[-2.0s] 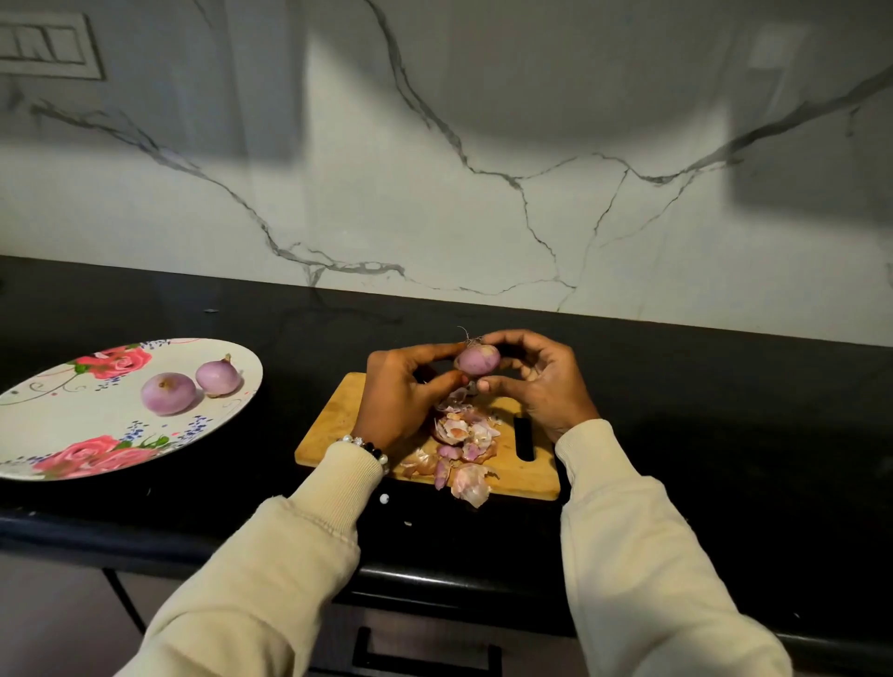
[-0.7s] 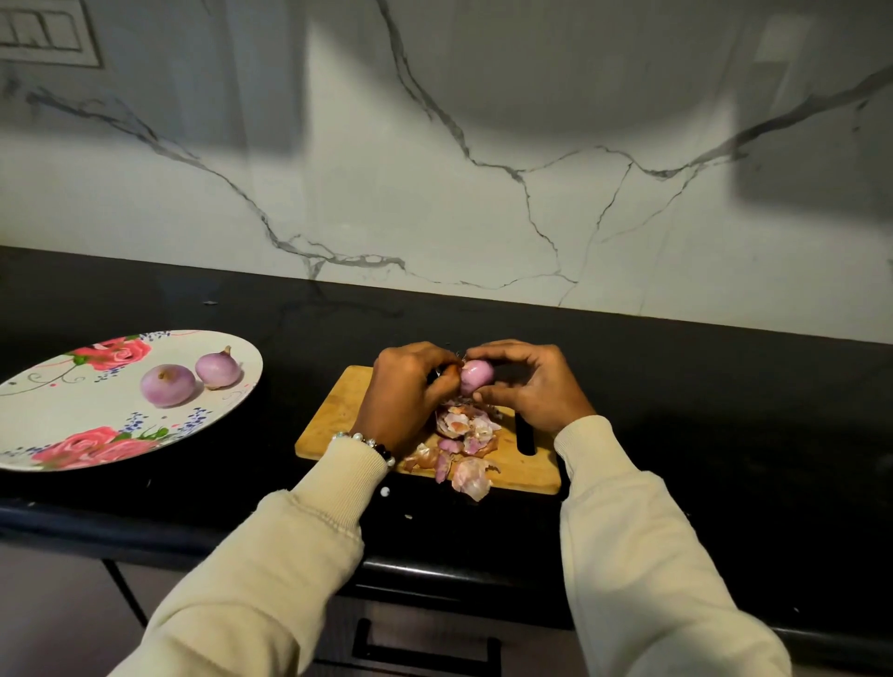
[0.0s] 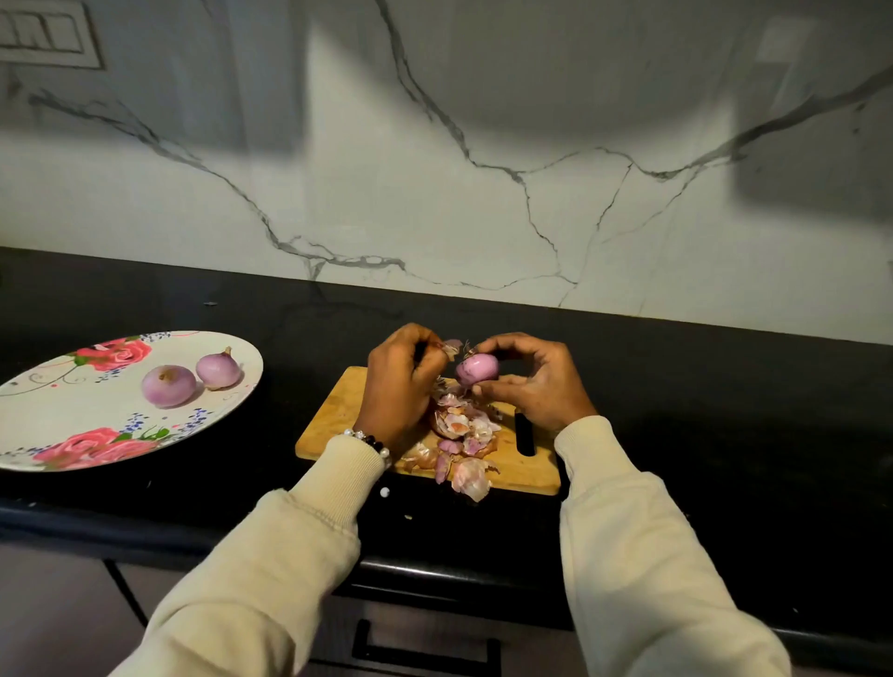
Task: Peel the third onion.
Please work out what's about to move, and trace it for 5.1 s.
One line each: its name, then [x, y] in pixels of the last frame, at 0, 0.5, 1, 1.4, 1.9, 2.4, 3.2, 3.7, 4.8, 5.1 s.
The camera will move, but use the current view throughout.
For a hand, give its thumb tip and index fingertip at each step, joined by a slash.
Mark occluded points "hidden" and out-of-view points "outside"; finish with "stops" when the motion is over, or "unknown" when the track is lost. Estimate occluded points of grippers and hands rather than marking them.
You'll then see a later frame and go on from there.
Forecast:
small red onion: [477, 368] [490, 358] [490, 358] [482, 356] [480, 350] [472, 370] [489, 348] [479, 360] stops
left hand: [433, 348]/[439, 349] [450, 355]/[450, 351] [465, 360]/[467, 341] [476, 377]/[469, 337] [466, 364]/[464, 329] [464, 362]/[458, 359] [469, 359]/[463, 339] [454, 356]/[455, 352] [458, 361]/[463, 353] [448, 349]/[459, 350]
right hand: [475, 393]/[478, 352] [487, 382]/[496, 344] [482, 385]/[495, 338] [484, 377]/[482, 336] [478, 384]/[491, 322] [470, 400]/[472, 344] [488, 366]/[486, 316] [482, 367]/[474, 329] [485, 361]/[482, 350] [488, 349]/[483, 359]

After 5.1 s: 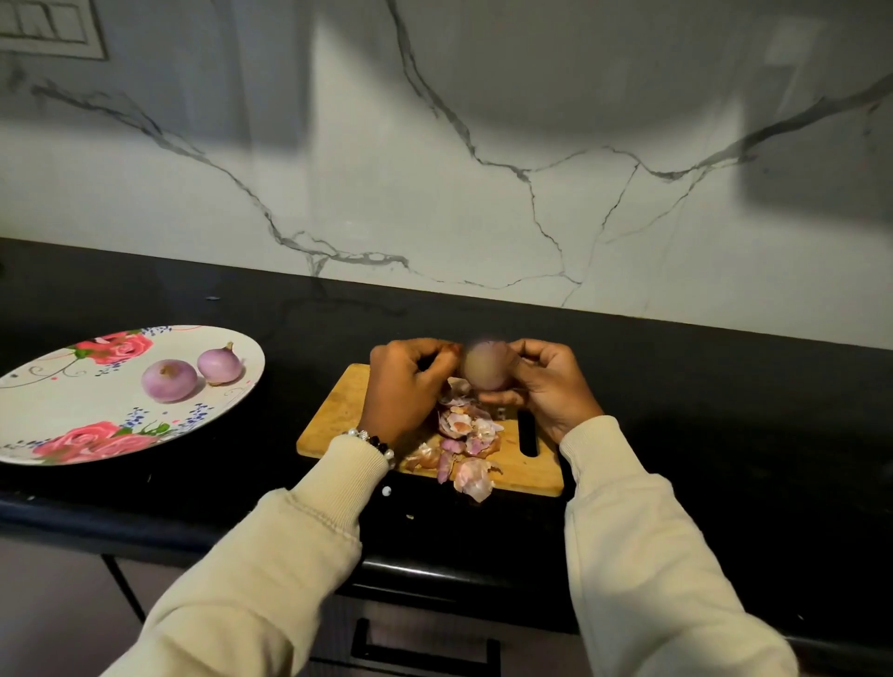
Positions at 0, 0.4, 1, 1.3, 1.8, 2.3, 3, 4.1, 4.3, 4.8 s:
right hand: [492, 348]/[487, 359] [506, 334]/[482, 343] [479, 380]/[475, 339] [475, 384]/[470, 343] [477, 383]/[472, 343] [482, 375]/[478, 336] [477, 380]/[472, 342] [480, 371]/[473, 339] stops

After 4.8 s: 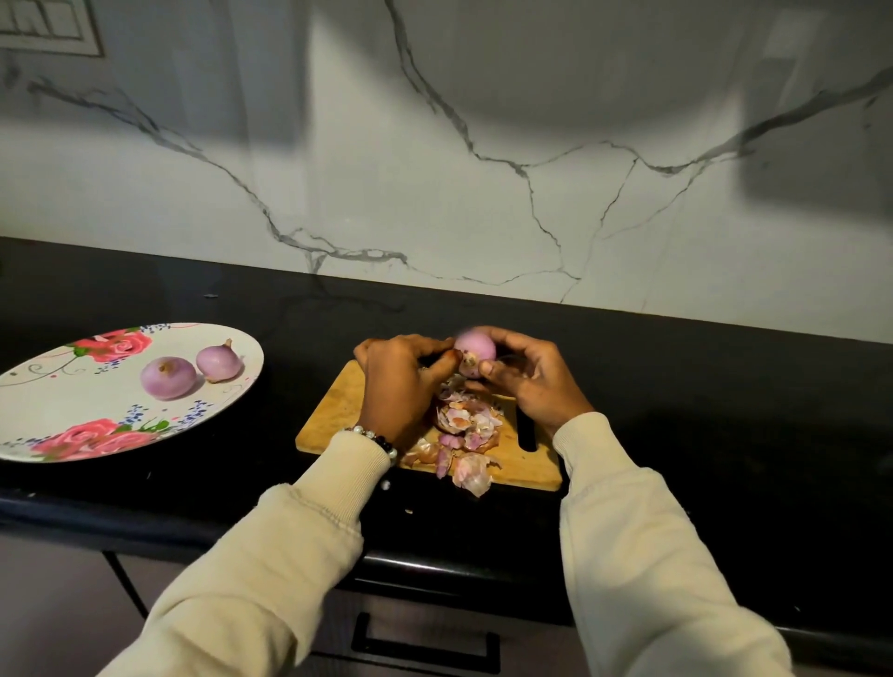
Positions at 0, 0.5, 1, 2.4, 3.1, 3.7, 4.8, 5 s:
left hand: [462, 344]/[461, 339] [448, 345]/[450, 341] [455, 343]/[453, 334] [438, 332]/[443, 339] [451, 345]/[461, 337] [464, 364]/[454, 366] [451, 377]/[449, 369] [456, 365]/[448, 366]

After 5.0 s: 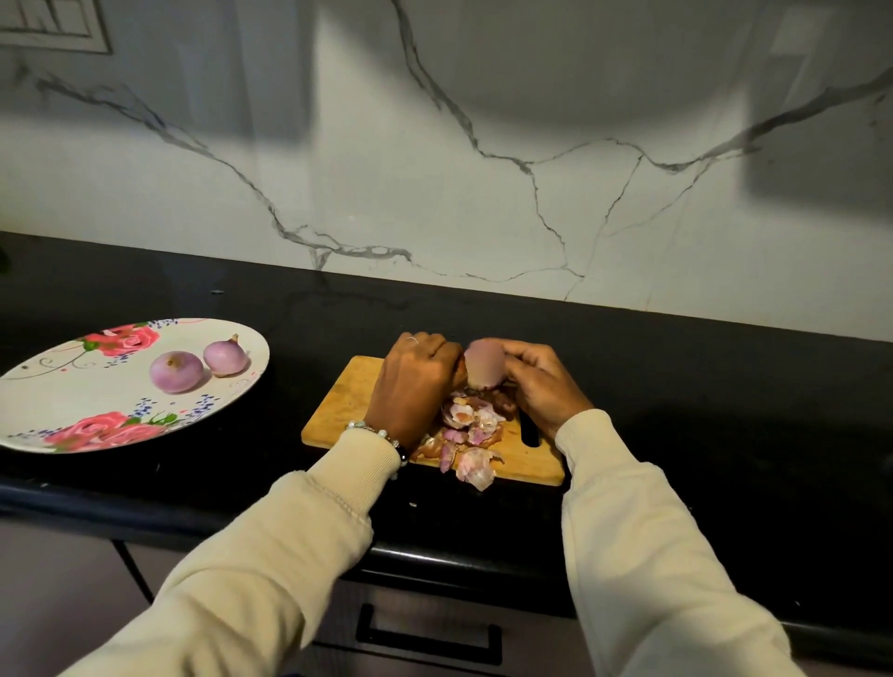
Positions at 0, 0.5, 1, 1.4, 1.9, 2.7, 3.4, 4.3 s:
small red onion: [484, 362] [487, 364] [484, 367] [489, 355] [482, 357] [485, 351] [490, 355] [495, 347]
left hand: [459, 361]/[452, 362] [469, 363]/[472, 346] [473, 367]/[461, 367] [464, 345]/[470, 333] [460, 360]/[453, 359] [443, 338]/[444, 342] [464, 341]/[470, 344] [482, 341]/[483, 332]
right hand: [490, 357]/[470, 346] [493, 358]/[471, 345] [490, 360]/[469, 347] [497, 348]/[477, 336] [488, 350]/[471, 337] [498, 349]/[476, 329] [506, 361]/[478, 332] [502, 363]/[487, 330]

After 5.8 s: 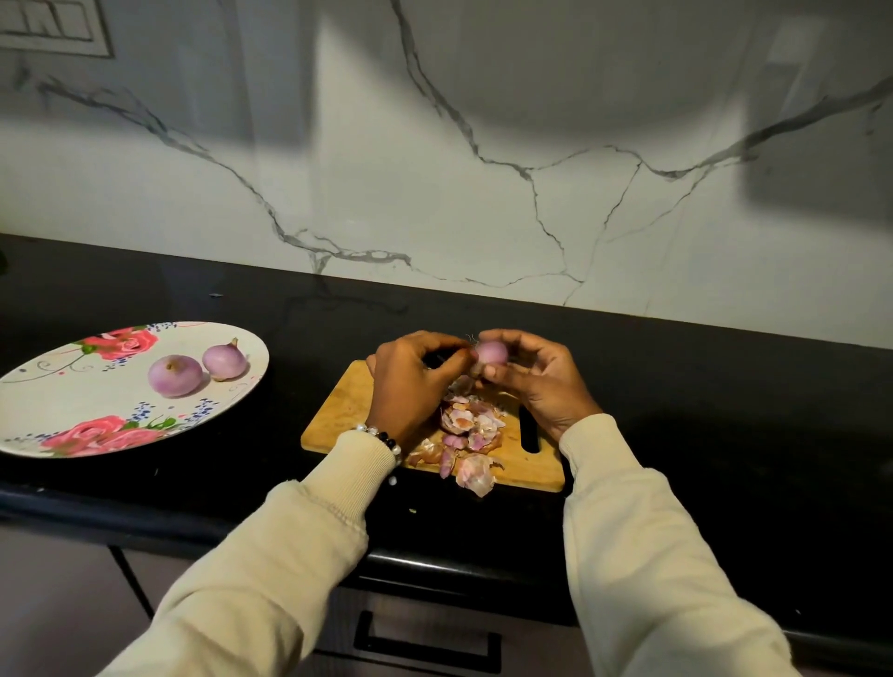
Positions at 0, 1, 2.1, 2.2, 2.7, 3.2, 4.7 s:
left hand: [473, 345]/[471, 335] [449, 353]/[461, 338] [471, 365]/[468, 360] [469, 367]/[464, 365] [475, 363]/[467, 357] stops
right hand: [483, 373]/[481, 339] [496, 356]/[489, 333] [489, 363]/[486, 349] [488, 364]/[484, 351] [489, 358]/[485, 345] stops

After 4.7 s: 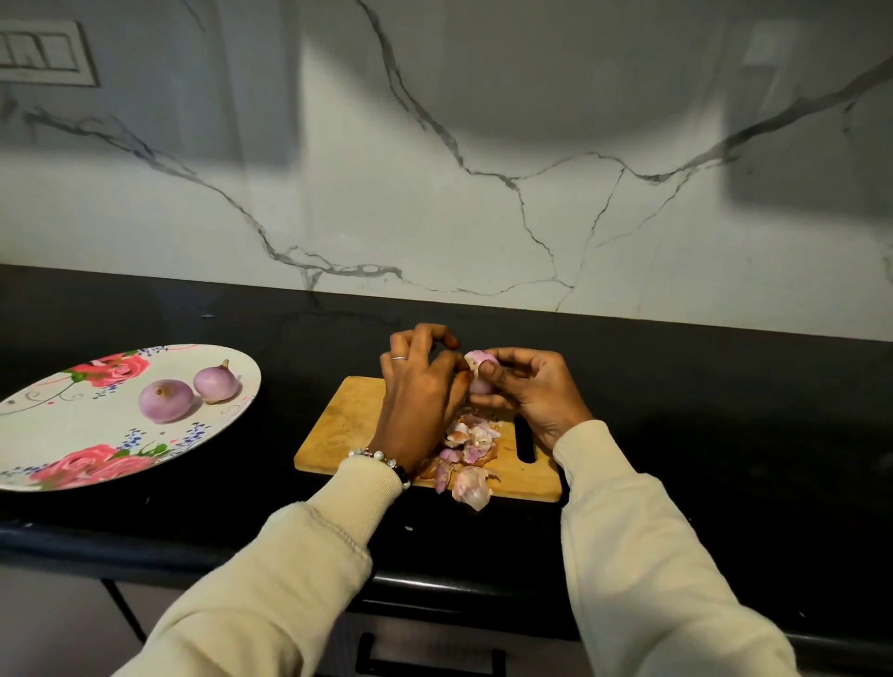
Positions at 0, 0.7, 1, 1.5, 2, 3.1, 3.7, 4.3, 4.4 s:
left hand: [466, 368]/[457, 370] [464, 371]/[465, 357] [465, 373]/[466, 362] [461, 372]/[449, 374] [446, 357]/[449, 351] [452, 347]/[455, 340] [455, 358]/[457, 347] [452, 358]/[452, 351] [448, 359]/[448, 356]
right hand: [480, 366]/[475, 356] [486, 360]/[479, 352] [483, 365]/[478, 355] [478, 369]/[472, 361] [486, 359]/[480, 358] [485, 358]/[485, 339] [470, 378]/[479, 345] stops

